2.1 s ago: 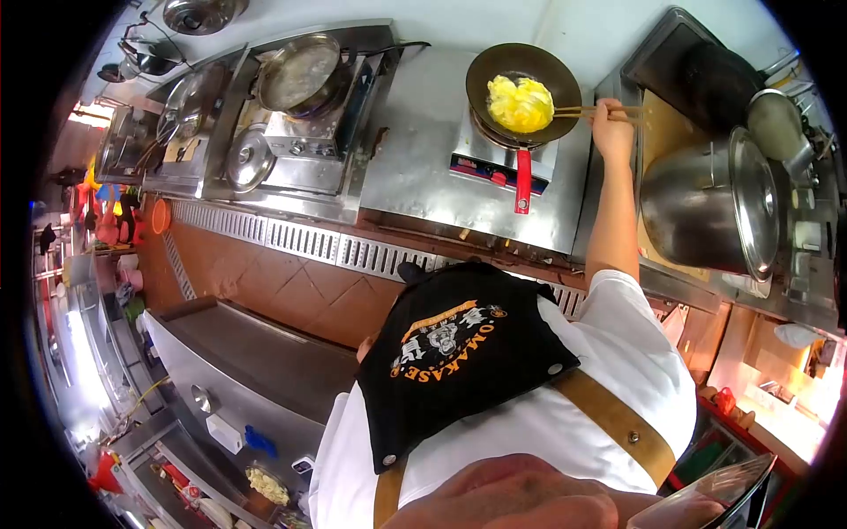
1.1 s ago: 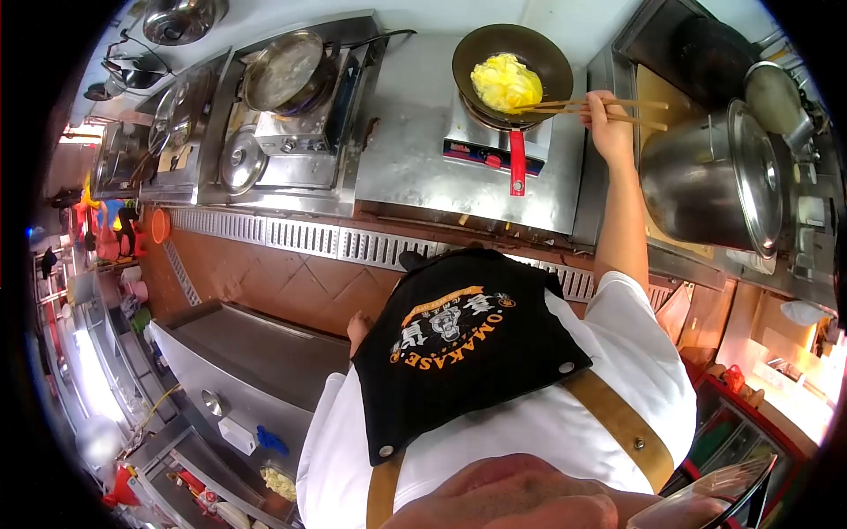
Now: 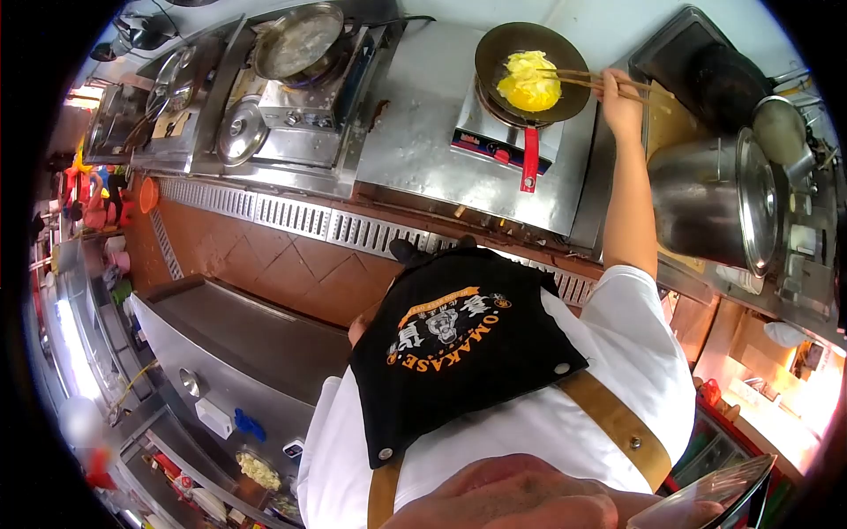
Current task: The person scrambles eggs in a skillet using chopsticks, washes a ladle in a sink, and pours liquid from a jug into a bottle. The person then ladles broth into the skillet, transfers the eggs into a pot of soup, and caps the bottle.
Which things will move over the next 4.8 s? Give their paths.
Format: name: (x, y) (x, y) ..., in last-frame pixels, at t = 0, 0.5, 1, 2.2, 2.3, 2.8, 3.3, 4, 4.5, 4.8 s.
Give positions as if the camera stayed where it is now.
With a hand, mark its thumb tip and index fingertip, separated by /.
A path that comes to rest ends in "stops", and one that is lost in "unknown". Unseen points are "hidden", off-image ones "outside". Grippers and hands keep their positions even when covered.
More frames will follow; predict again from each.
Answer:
long wooden chopsticks: (596, 82) (612, 99) (615, 99) (607, 96) (606, 95) (597, 76) (603, 91) (628, 143) (615, 154) (515, 162)
left hand: (368, 321)/(366, 323) (362, 305)/(361, 307) (363, 312)/(363, 316) (359, 310)/(358, 312) (357, 309)/(357, 311) (363, 317)/(359, 320) (367, 311)/(363, 314) (366, 291)/(368, 291) (372, 326)/(375, 324) (363, 349)/(364, 346)
right hand: (606, 74)/(601, 75) (609, 87)/(606, 88) (616, 86)/(613, 90) (604, 82)/(604, 85) (602, 81)/(603, 85) (594, 63)/(596, 66) (611, 83)/(607, 86) (635, 136)/(628, 133) (621, 145)/(615, 143) (512, 153)/(510, 135)

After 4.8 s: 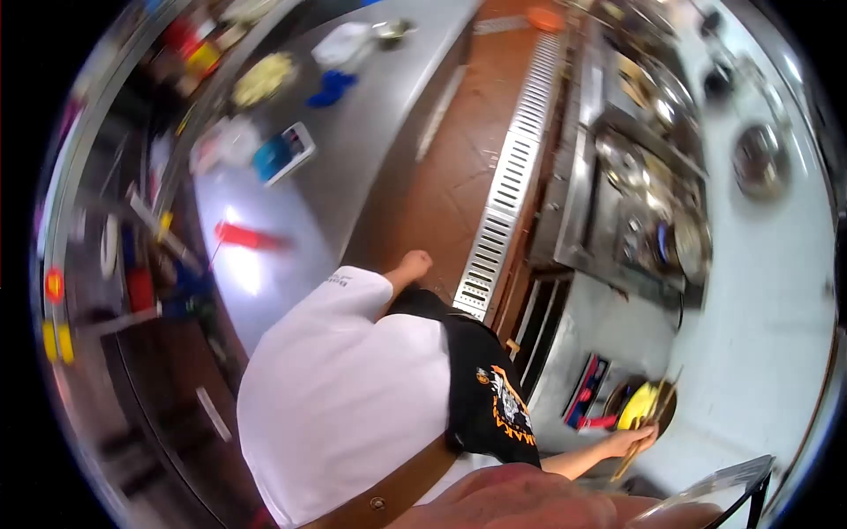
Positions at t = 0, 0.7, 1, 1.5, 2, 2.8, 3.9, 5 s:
long wooden chopsticks: (643, 428) (572, 278) (572, 326) (601, 375) (645, 456) (646, 468) (668, 449) (656, 451)
left hand: (429, 263)/(430, 264) (371, 245)/(361, 230) (385, 249)/(371, 232) (395, 246)/(376, 235) (406, 250)/(398, 239) (448, 268)/(439, 268) (443, 295)/(435, 290) (441, 295)/(428, 296)
right hand: (653, 428)/(657, 424) (578, 278)/(577, 269) (578, 328)/(578, 321) (605, 378)/(605, 372) (646, 468)/(649, 463) (656, 469)/(651, 464) (675, 447)/(672, 443) (665, 454)/(662, 449)

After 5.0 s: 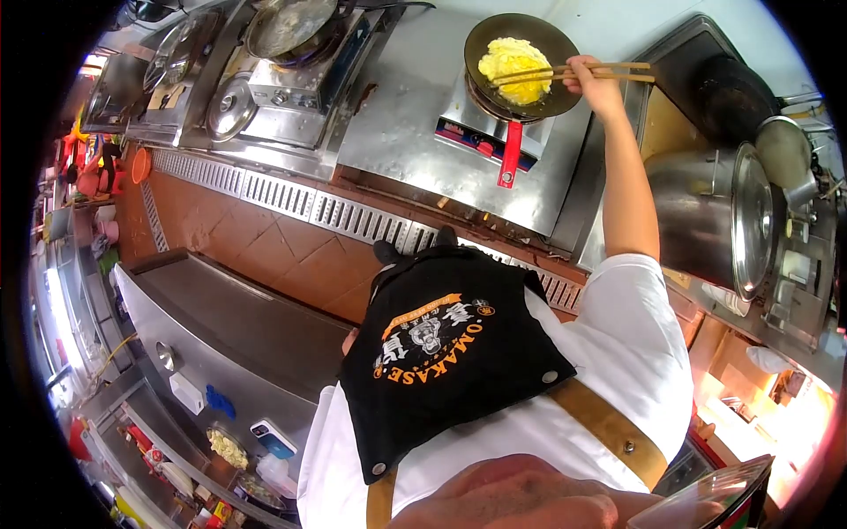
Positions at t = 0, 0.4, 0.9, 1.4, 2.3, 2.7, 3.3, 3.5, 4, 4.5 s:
long wooden chopsticks: (573, 73) (584, 59) (610, 98) (610, 128) (597, 78) (576, 68) (605, 109) (600, 92) (609, 101) (577, 72)
left hand: (356, 328)/(358, 337) (344, 317)/(352, 324) (352, 320)/(352, 323) (348, 313)/(350, 318) (350, 310)/(356, 314) (357, 320)/(354, 322) (348, 303)/(351, 306) (347, 304)/(352, 307) (360, 321)/(358, 324) (344, 307)/(351, 311)
right hand: (581, 58)/(574, 61) (585, 49)/(581, 48) (616, 86)/(609, 87) (619, 122)/(615, 120) (599, 70)/(595, 71) (581, 58)/(573, 59) (617, 102)/(611, 103) (599, 82)/(595, 83) (612, 86)/(607, 88) (579, 64)/(575, 65)

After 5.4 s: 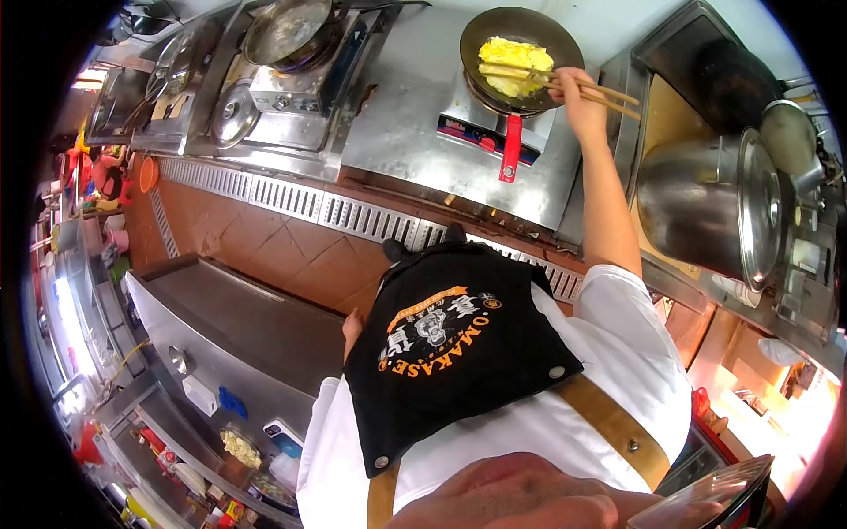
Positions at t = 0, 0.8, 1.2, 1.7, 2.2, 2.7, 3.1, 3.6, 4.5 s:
long wooden chopsticks: (560, 83) (589, 82) (587, 77) (592, 67) (594, 71) (562, 56) (616, 105) (603, 93) (605, 93)
left hand: (355, 307)/(362, 313) (357, 311)/(360, 315) (362, 317)/(364, 321) (357, 310)/(362, 315) (357, 294)/(359, 297) (507, 168)/(506, 166) (510, 167)/(510, 164) (511, 167)/(509, 163) (496, 164)/(489, 159)
right hand: (568, 75)/(562, 75) (595, 73)/(589, 73) (589, 68)/(583, 68) (594, 56)/(586, 59) (604, 65)/(594, 65) (568, 48)/(564, 48) (624, 94)/(613, 95) (604, 85)/(597, 86) (605, 86)/(601, 84)

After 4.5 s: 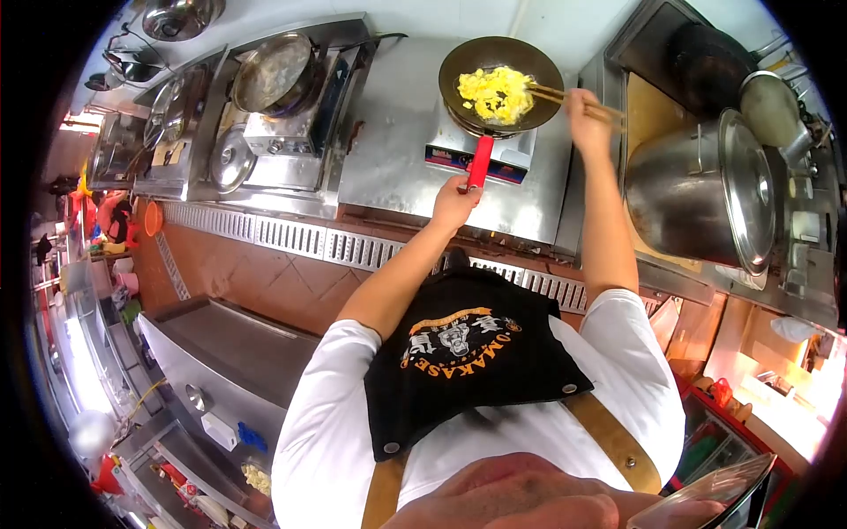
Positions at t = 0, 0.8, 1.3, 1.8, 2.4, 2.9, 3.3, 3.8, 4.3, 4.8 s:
long wooden chopsticks: (576, 103) (548, 88) (591, 112) (600, 176) (541, 130) (561, 100) (587, 100) (594, 111) (563, 98) (585, 84)
yellow scrambled eggs: (496, 95) (502, 97) (498, 97) (497, 110) (484, 112) (487, 101) (510, 99) stops
left hand: (480, 189)/(473, 185) (399, 236)/(403, 238) (370, 348)/(368, 350) (339, 311)/(342, 314) (386, 376)/(386, 378) (383, 345)/(385, 347) (381, 333)/(381, 335) (390, 347)/(397, 351) (382, 347)/(389, 351) (394, 355)/(394, 362)
right hand: (574, 96)/(570, 95) (552, 82)/(545, 80) (599, 105)/(590, 101) (625, 175)/(618, 168) (551, 122)/(546, 121) (557, 89)/(551, 88) (586, 94)/(581, 96) (592, 104)/(585, 103) (563, 91)/(557, 91) (578, 73)/(572, 75)

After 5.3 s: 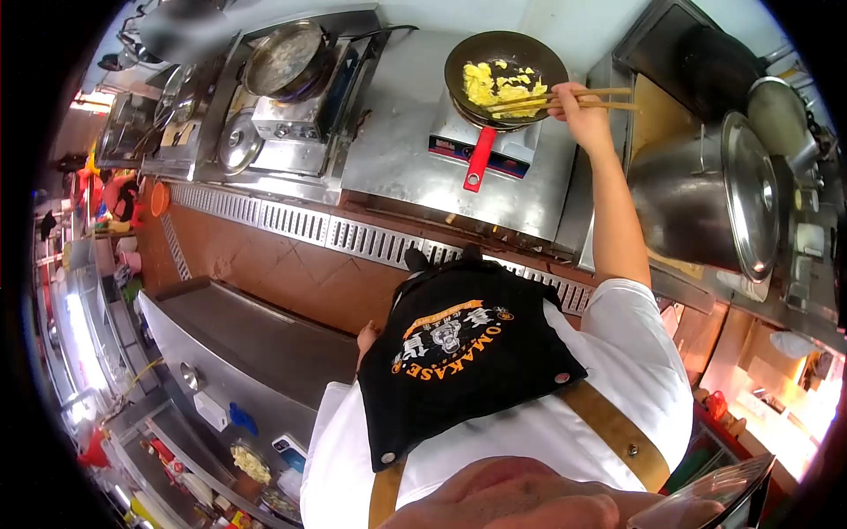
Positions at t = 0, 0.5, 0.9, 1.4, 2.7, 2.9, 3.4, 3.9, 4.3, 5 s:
long wooden chopsticks: (562, 101) (552, 113) (549, 110) (597, 128) hidden hidden hidden hidden hidden hidden
left hand: (370, 321)/(378, 326) (345, 293)/(347, 295) (340, 297)/(346, 300) (353, 306)/(356, 311) (366, 371)/(369, 369) (347, 388)/(348, 383) (331, 446)/(334, 448) (329, 437)/(332, 438) (310, 433)/(312, 433) (320, 425)/(322, 425)
right hand: (565, 86)/(558, 87) (560, 103)/(553, 103) (561, 104)/(555, 103) (611, 130)/(604, 125) (550, 252)/(550, 228) (422, 269)/(425, 256) (179, 412)/(179, 412) (136, 432)/(136, 434) stops

